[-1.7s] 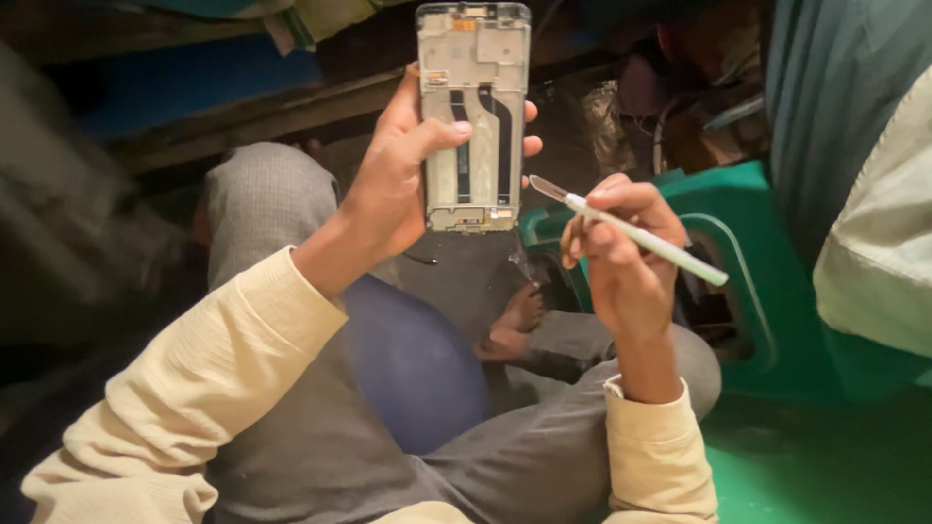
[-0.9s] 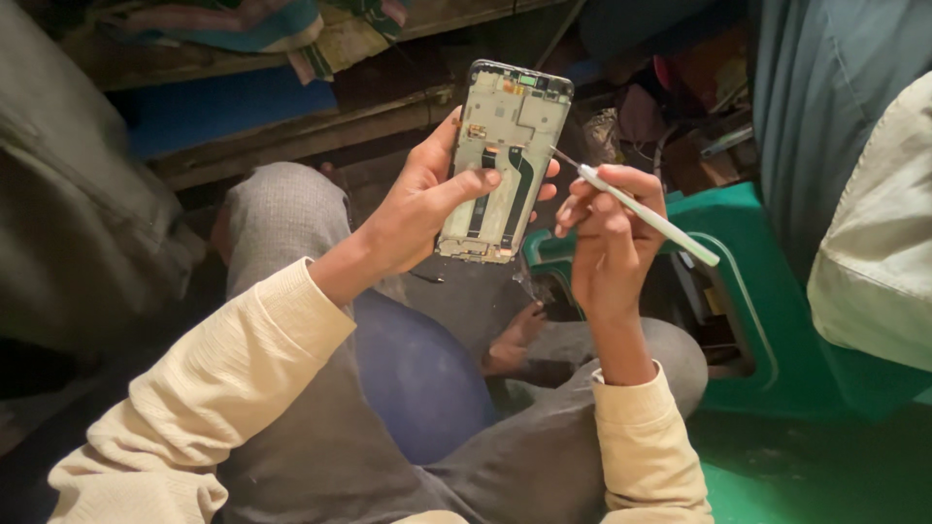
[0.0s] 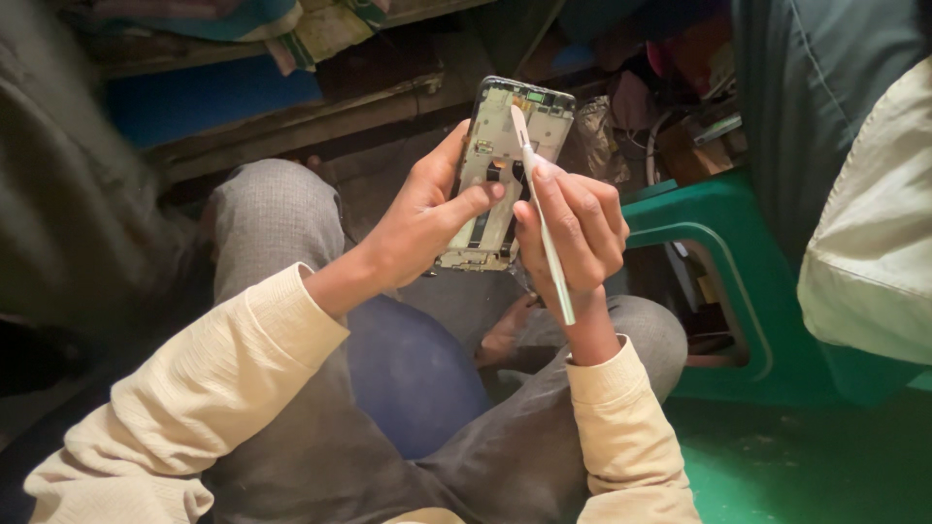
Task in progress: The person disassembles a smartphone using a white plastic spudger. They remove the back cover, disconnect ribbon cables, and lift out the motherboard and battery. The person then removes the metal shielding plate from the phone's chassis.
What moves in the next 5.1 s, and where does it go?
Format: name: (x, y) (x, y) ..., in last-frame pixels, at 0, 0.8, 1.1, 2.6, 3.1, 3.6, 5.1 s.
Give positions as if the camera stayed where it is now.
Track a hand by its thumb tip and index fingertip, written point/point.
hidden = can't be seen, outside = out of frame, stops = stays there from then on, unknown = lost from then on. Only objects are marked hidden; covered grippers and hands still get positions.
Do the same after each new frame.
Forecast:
white-handled blade tool: (542, 218) (528, 211) (528, 210) (533, 213) (536, 220) (626, 202) (628, 209)
curved black ribbon cable: (515, 211) hidden hidden (513, 164) (512, 161) (509, 196) (510, 216)
left hand: (500, 189)/(511, 127) (492, 184)/(508, 124) (493, 182)/(508, 127) (493, 184)/(507, 126) (492, 175)/(504, 120) (487, 180)/(512, 124) (498, 199)/(516, 161)
right hand: (516, 193)/(539, 164) (501, 171)/(524, 157) (498, 168)/(524, 155) (505, 179)/(526, 163) (498, 196)/(525, 172) (580, 174)/(591, 167) (574, 194)/(578, 190)

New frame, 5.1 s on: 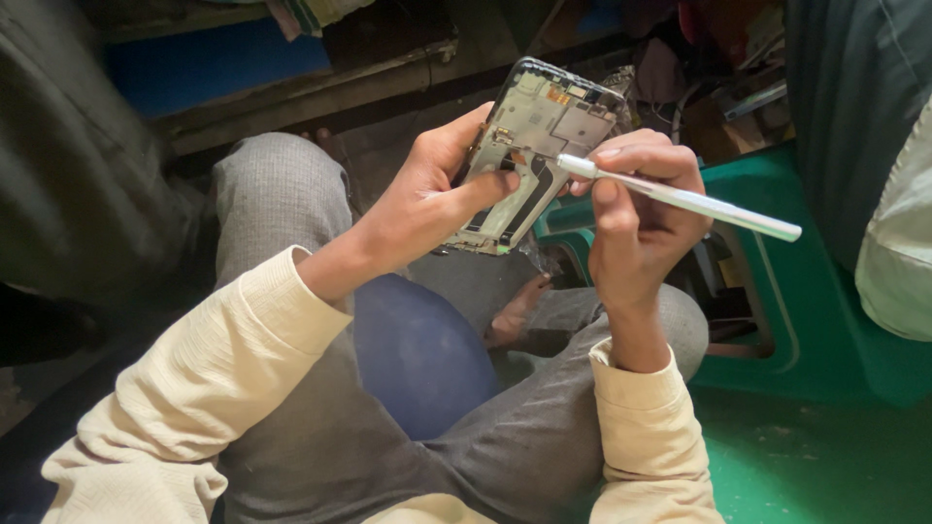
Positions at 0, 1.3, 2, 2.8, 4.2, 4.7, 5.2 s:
white-handled blade tool: (663, 192) (652, 194) (650, 191) (648, 196) (664, 197) (652, 198) (635, 186)
curved black ribbon cable: (532, 198) (530, 194) (526, 192) (526, 195) (526, 196) (527, 220) (512, 195)
left hand: (518, 180)/(540, 137) (514, 177)/(539, 130) (511, 176)/(535, 124) (512, 176)/(536, 124) (509, 176)/(531, 120) (476, 140)/(518, 128) (491, 154)/(510, 139)
right hand: (603, 175)/(607, 170) (583, 177)/(602, 163) (583, 177)/(598, 162) (580, 179)/(597, 165) (625, 181)/(636, 154) (611, 174)/(632, 132) (575, 151)/(606, 125)

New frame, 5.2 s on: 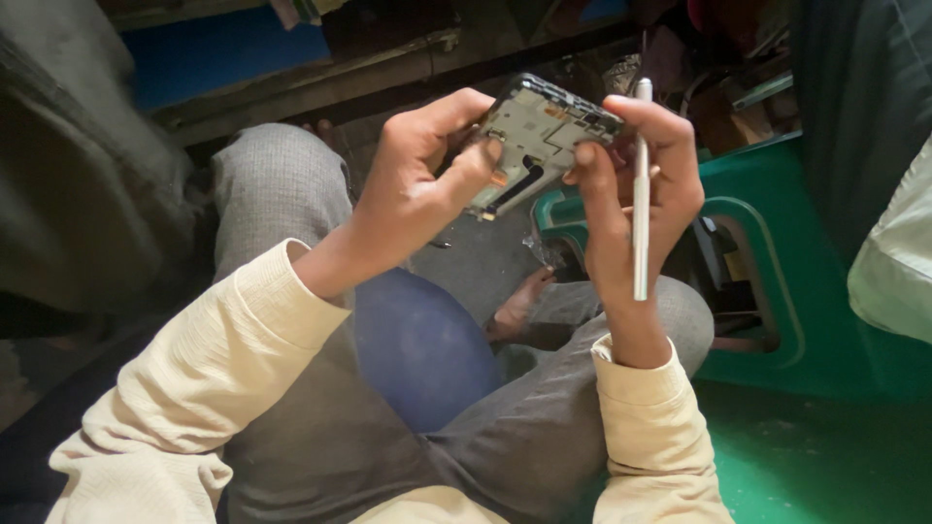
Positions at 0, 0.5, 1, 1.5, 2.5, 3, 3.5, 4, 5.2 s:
opened smartphone chassis: (539, 146) (530, 108) (544, 135) (535, 145) (528, 155) (521, 153) (514, 151) (517, 152) (512, 175)
white-handled blade tool: (642, 178) (638, 196) (646, 194) (662, 186) (655, 194) (646, 188) (635, 191) (641, 189) (638, 200)
curved black ribbon cable: (517, 186) (518, 184) (521, 189) (525, 193) (522, 204) (512, 207) (506, 202) (511, 202) (515, 224)
left hand: (496, 145)/(515, 129) (484, 123)/(495, 83) (494, 132)/(493, 89) (498, 132)/(511, 109) (498, 143)/(512, 115) (499, 140)/(515, 103) (501, 137)/(511, 121) (501, 144)/(516, 119) (502, 163)/(516, 111)
right hand: (582, 142)/(614, 115) (575, 160)/(603, 165) (586, 157)/(618, 146) (604, 142)/(622, 131) (594, 145)/(611, 137) (590, 141)/(607, 128) (577, 143)/(594, 135) (585, 142)/(600, 128) (580, 152)/(593, 145)

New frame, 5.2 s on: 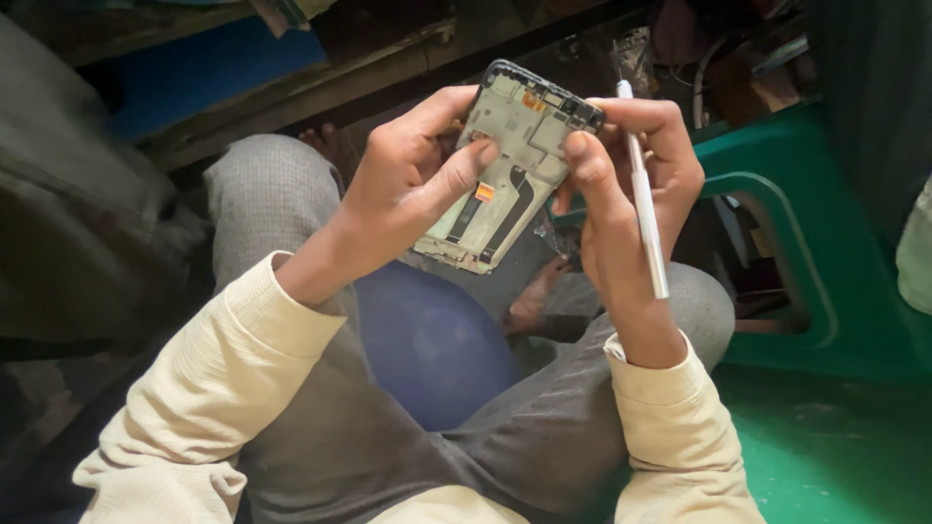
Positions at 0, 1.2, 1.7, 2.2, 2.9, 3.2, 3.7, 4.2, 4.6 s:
opened smartphone chassis: (507, 166) (509, 153) (548, 125) (506, 48) (484, 35) (495, 41) (495, 41) (483, 55) (482, 63)
white-handled blade tool: (641, 183) (649, 164) (691, 157) (605, 160) (557, 179) (562, 177) (569, 176) (601, 181) (615, 173)
curved black ribbon cable: (513, 217) (519, 201) (553, 174) (532, 85) (515, 71) (522, 74) (523, 72) (513, 87) (513, 85)
left hand: (495, 154)/(506, 99) (492, 147)/(513, 89) (514, 170)/(535, 89) (485, 93)/(470, 11) (470, 90)/(444, 8) (479, 92)/(451, 3) (480, 89)/outside (473, 97)/(459, 22) (473, 99)/(461, 29)
right hand: (576, 137)/(590, 128) (588, 119)/(600, 100) (633, 84)/(638, 63) (554, 126)/(566, 110) (517, 152)/(521, 138) (530, 144)/(536, 133) (532, 137)/(538, 140) (538, 134)/(524, 145) (548, 125)/(532, 141)

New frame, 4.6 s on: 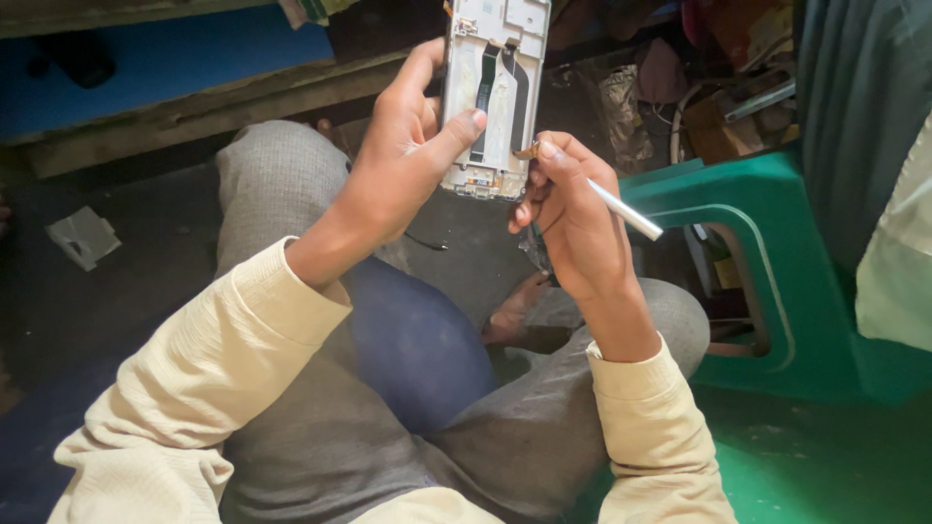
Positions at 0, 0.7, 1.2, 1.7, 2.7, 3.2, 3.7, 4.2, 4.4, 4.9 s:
opened smartphone chassis: (494, 83) (515, 83) (510, 89) (501, 102) (506, 91) (476, 96) (470, 98) (475, 101) (486, 105) (494, 111)
white-handled blade tool: (606, 196) (588, 159) (593, 160) (579, 165) (562, 174) (527, 220) (516, 211) (550, 176) (558, 191) (549, 208)
curved black ribbon cable: (520, 106) (536, 106) (534, 106) (524, 118) (532, 114) (503, 113) (497, 117) (498, 118) (510, 123) (510, 143)
left hand: (483, 115)/(477, 50) (502, 125)/(505, 52) (499, 125)/(503, 61) (492, 132)/(495, 75) (481, 131)/(485, 58) (469, 117)/(471, 69) (467, 107)/(466, 53) (466, 121)/(463, 58) (471, 136)/(471, 71) (477, 147)/(476, 73)
right hand: (549, 147)/(532, 159) (558, 123)/(554, 130) (559, 124)/(556, 129) (546, 141)/(537, 131) (511, 171)/(526, 142) (489, 188)/(494, 159) (478, 183)/(489, 171) (502, 154)/(521, 146) (502, 163)/(507, 158) (494, 187)/(517, 168)

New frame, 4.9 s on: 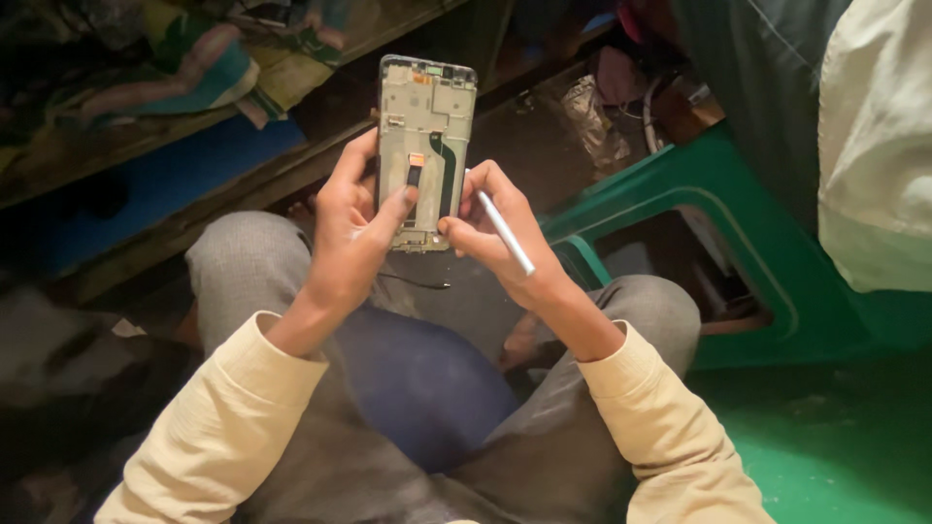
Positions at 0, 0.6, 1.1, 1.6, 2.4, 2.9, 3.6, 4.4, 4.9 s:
opened smartphone chassis: (424, 153) (400, 126) (406, 127) (454, 162) (446, 174) (425, 160) (393, 141) (259, 100) (339, 126)
white-handled blade tool: (502, 229) (493, 208) (477, 237) (534, 199) (512, 212) (500, 227) (477, 251) (473, 290) (548, 226)
curved black ribbon cable: (447, 178) (430, 154) (435, 151) (465, 198) (458, 222) (452, 197) (434, 197) (424, 279) (480, 226)
left hand: (415, 189)/(399, 124) (398, 167)/(373, 102) (403, 167)/(381, 106) (429, 199)/(429, 133) (432, 182)/(433, 161) (411, 170)/(411, 152) (385, 153)/(379, 130) (257, 93)/(248, 77) (340, 122)/(266, 57)
right hand: (444, 222)/(463, 199) (441, 220)/(454, 164) (444, 227)/(435, 204) (483, 179)/(490, 147) (482, 189)/(475, 185) (476, 207)/(465, 199) (452, 242)/(443, 224) (434, 266)/(438, 266) (490, 197)/(499, 190)

